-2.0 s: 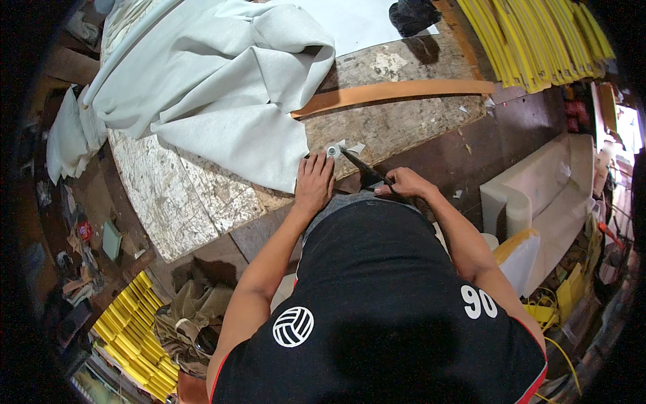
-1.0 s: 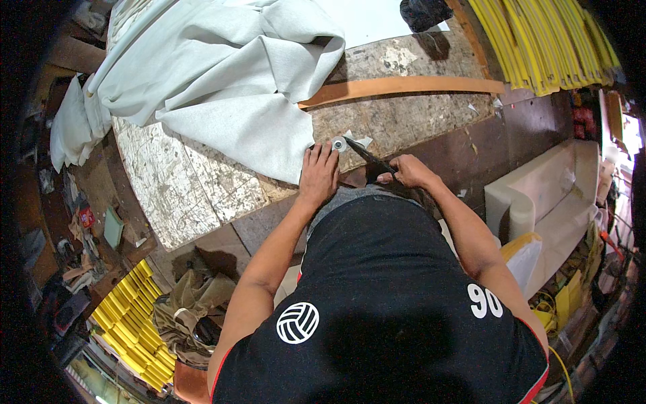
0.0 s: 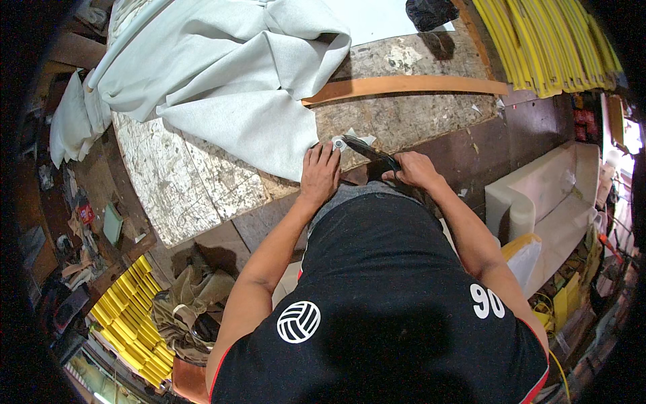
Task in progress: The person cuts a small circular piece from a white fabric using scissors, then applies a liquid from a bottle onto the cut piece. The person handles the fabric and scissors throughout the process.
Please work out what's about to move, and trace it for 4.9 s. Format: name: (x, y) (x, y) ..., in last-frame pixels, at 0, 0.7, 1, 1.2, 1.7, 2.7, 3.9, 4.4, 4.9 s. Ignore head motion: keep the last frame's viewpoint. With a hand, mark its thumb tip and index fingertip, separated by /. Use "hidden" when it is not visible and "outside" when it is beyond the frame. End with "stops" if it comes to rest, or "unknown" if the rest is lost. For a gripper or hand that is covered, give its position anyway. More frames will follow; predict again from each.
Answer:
large black scissors: (376, 156) (374, 155) (374, 155) (383, 148) (387, 148) (392, 109) (457, 164) (480, 171) (476, 164)
small round piece of white fabric: (340, 142) (340, 142) (340, 142) (340, 142) (343, 143) (364, 146) (479, 145) (524, 151) (511, 135)
small round metal button: (338, 143) (338, 143) (338, 143) (338, 143) (344, 145) (359, 147) hidden hidden hidden
left hand: (339, 169)/(338, 149) (338, 169)/(338, 150) (338, 169)/(338, 150) (337, 167)/(337, 150) (337, 146)/(336, 135) (359, 147)/(357, 139) (447, 135)/(439, 127) (492, 138)/(486, 131) (484, 127)/(476, 121)
right hand: (385, 178)/(400, 166) (384, 175)/(398, 165) (385, 174)/(398, 166) (388, 169)/(403, 166) (390, 170)/(405, 170) (373, 148)/(375, 140) (444, 199)/(442, 189) (469, 203)/(469, 192) (461, 193)/(465, 187)

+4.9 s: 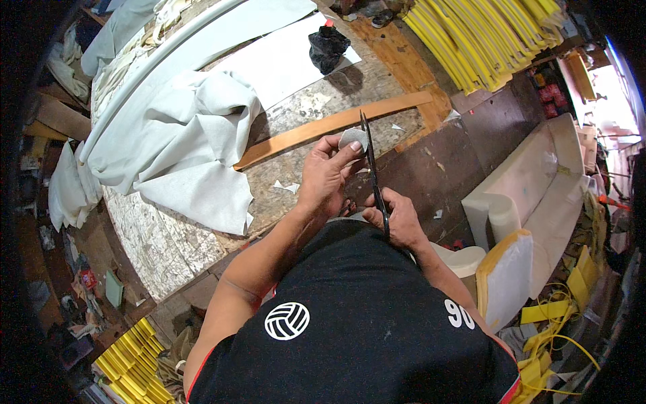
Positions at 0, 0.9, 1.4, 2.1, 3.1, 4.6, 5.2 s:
large black scissors: (374, 181) (368, 179) (376, 177) (366, 146) (376, 146) (371, 169) (372, 165)
small round piece of white fabric: (353, 140) (341, 133) (334, 130) (341, 175) (333, 164) (357, 115) (358, 113)
left hand: (356, 144)/(350, 140) (340, 137)/(335, 132) (332, 136)/(327, 130) (346, 183)/(344, 146) (330, 158)/(327, 155) (352, 116)/(351, 120) (353, 117)/(356, 118)
right hand: (362, 213)/(373, 206) (357, 211)/(369, 210) (366, 203)/(375, 206) (353, 175)/(360, 168) (355, 178)/(361, 175) (354, 203)/(365, 203) (353, 196)/(366, 197)

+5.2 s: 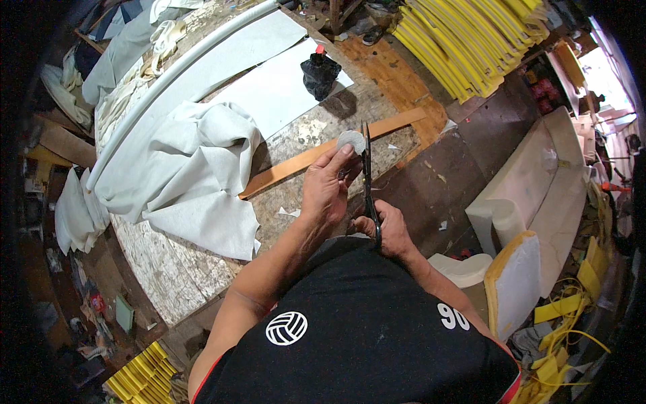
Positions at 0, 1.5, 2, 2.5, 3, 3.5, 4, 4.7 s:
large black scissors: (368, 189) (374, 198) stops
small round piece of white fabric: (351, 142) (350, 157) (349, 158) (347, 159) (345, 159) (340, 158) (345, 162) (347, 167)
left hand: (347, 146)/(350, 146) (346, 157)/(349, 156) (345, 159)/(344, 159) (344, 159)/(343, 160) (341, 159)/(339, 159) (336, 157)/(336, 155) (340, 162)/(340, 156) (344, 166)/(344, 160)
right hand: (353, 220)/(365, 219) (363, 232)/(370, 227) (363, 233)/(371, 227) (361, 231)/(371, 227) (364, 232)/(376, 229) (368, 235)/(379, 233) stops

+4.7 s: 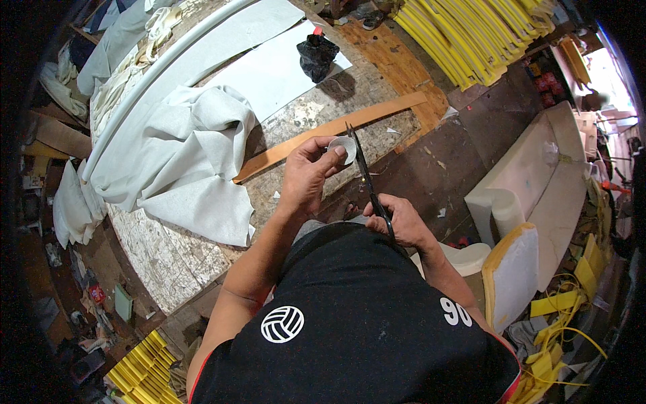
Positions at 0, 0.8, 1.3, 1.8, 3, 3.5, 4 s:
large black scissors: (370, 186) (371, 187) (372, 190) (400, 146) (385, 166) (369, 191) (369, 194)
small round piece of white fabric: (343, 149) (342, 149) (337, 149) (355, 170) (348, 172) (339, 160) (338, 163)
left hand: (340, 148)/(340, 142) (338, 147)/(338, 141) (331, 146)/(332, 140) (350, 170)/(349, 152) (345, 170)/(341, 163) (338, 158)/(334, 147) (339, 160)/(332, 148)
right hand: (364, 224)/(372, 216) (366, 223)/(376, 220) (370, 224)/(380, 222) (370, 182)/(374, 176) (369, 202)/(376, 196) (366, 230)/(373, 218) (366, 231)/(375, 220)

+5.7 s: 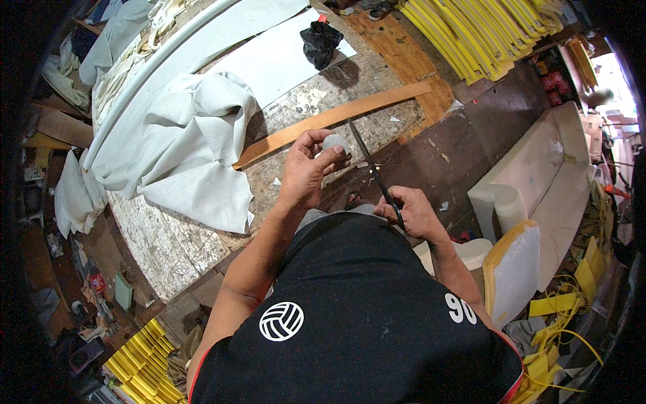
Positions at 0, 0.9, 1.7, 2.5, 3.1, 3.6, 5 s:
large black scissors: (376, 177) (380, 163) (371, 171) (371, 166) (375, 174) stops
small round piece of white fabric: (336, 145) (344, 151) (345, 138) (346, 133) (344, 135) (342, 138) (345, 143)
right hand: (377, 208)/(383, 207) (368, 195)/(376, 193) (368, 205)/(376, 201) (366, 202)/(376, 198) (371, 205)/(383, 205) (372, 209)/(379, 202) (372, 211)/(381, 205)

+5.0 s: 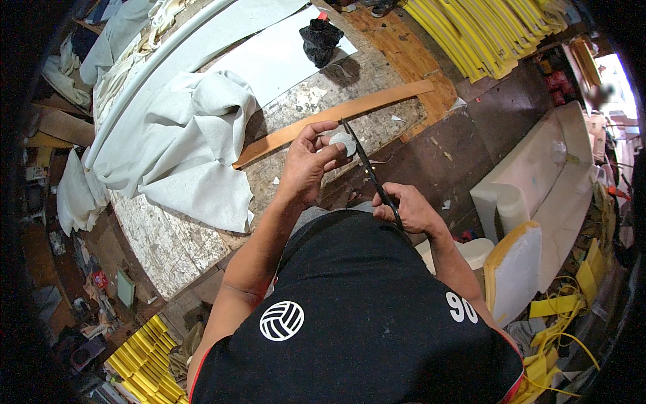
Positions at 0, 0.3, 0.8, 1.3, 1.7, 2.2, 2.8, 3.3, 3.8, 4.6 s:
large black scissors: (373, 177) (374, 180) (363, 147) (325, 129) (296, 139) stops
small round piece of white fabric: (343, 143) (339, 144) (320, 154) (285, 169) (279, 169) (278, 161) (263, 176) (269, 176) stops
left hand: (342, 146)/(335, 126) (340, 144)/(333, 124) (312, 154)/(312, 147) (272, 171)/(277, 168) (268, 173)/(270, 170) (252, 162)/(270, 158) (237, 161)/(260, 149) (262, 181)/(268, 169) (263, 178)/(271, 172) (263, 179)/(266, 175)
right hand: (371, 213)/(380, 206) (374, 214)/(384, 210) (362, 174)/(376, 173) (343, 146)/(346, 141) (298, 170)/(289, 150) (285, 165)/(283, 155) (267, 183)/(270, 171) (273, 179)/(276, 172) (274, 176)/(280, 173) (282, 180)/(281, 174)

